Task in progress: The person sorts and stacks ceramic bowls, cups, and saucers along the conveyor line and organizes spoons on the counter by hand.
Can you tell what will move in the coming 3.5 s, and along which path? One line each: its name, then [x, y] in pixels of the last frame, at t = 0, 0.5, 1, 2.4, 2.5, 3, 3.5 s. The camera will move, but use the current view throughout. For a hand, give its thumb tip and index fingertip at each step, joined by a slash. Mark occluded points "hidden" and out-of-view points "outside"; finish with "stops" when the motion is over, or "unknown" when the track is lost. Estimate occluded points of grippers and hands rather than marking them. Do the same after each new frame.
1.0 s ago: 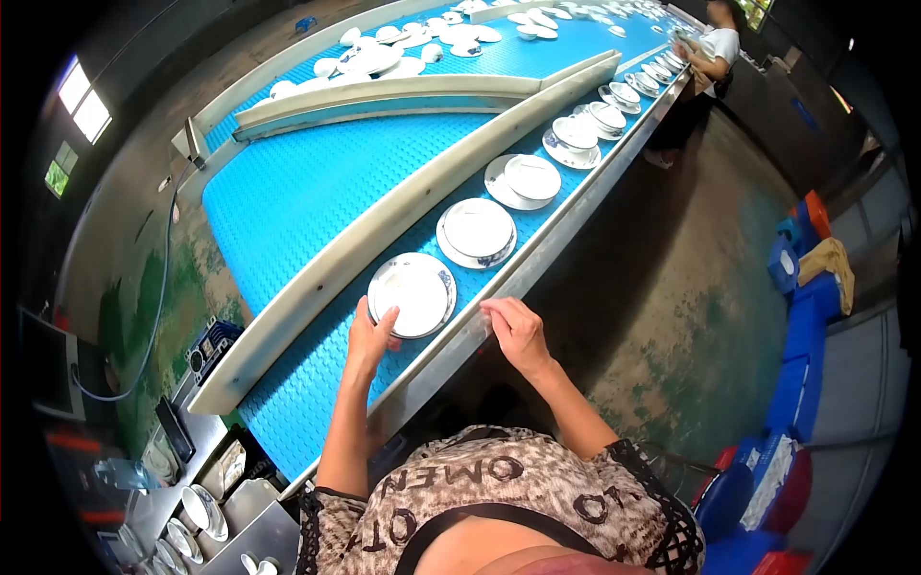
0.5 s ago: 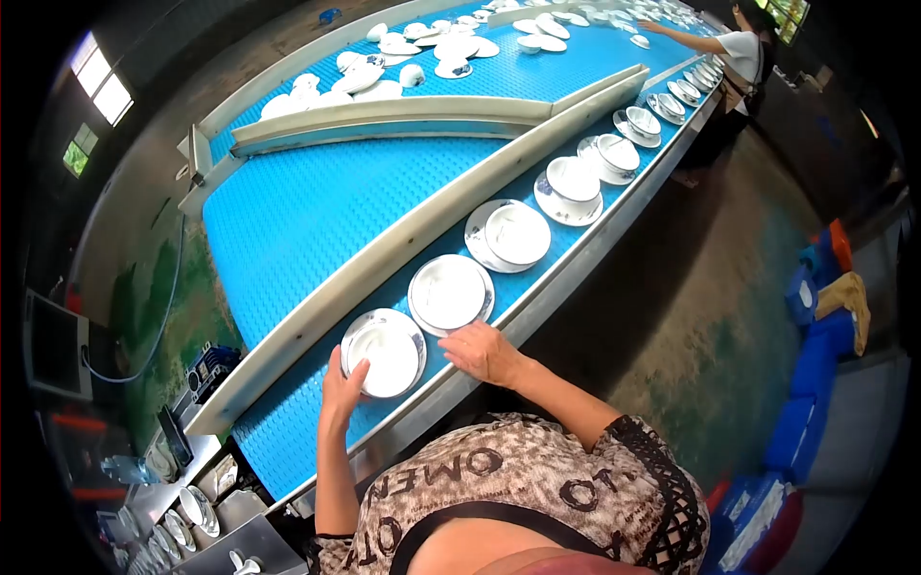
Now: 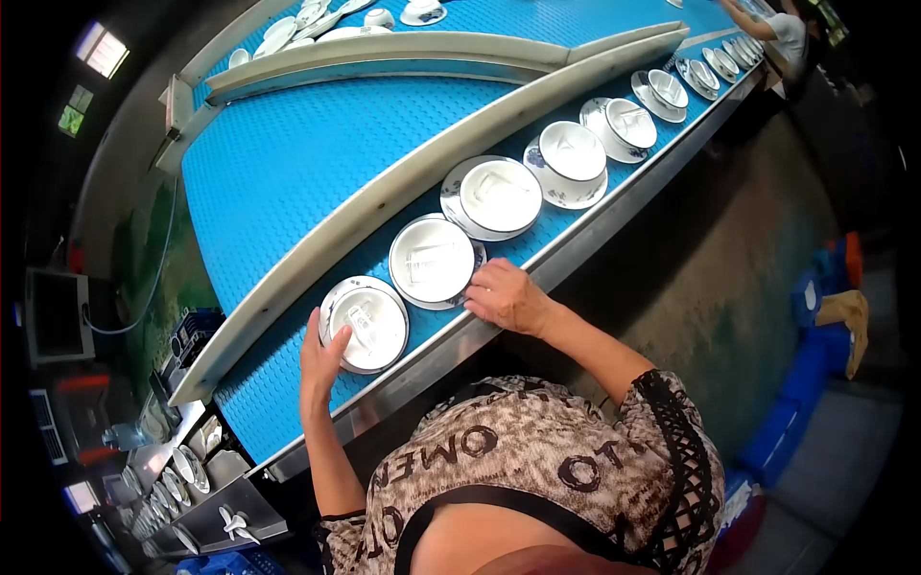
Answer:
small clear glass cup: hidden hidden hidden hidden hidden [747, 97] [737, 291]
left hand: [350, 329]/[322, 315] [324, 329]/[308, 309] [600, 38]/[590, 21] [651, 31]/[646, 30] [654, 30]/[650, 30] [747, 96]/[717, 84] [733, 306]/[713, 281]
right hand: [472, 304]/[476, 296] [575, 202]/[567, 188] [659, 4]/outside outside outside [750, 91]/[740, 79] [747, 272]/[746, 268]

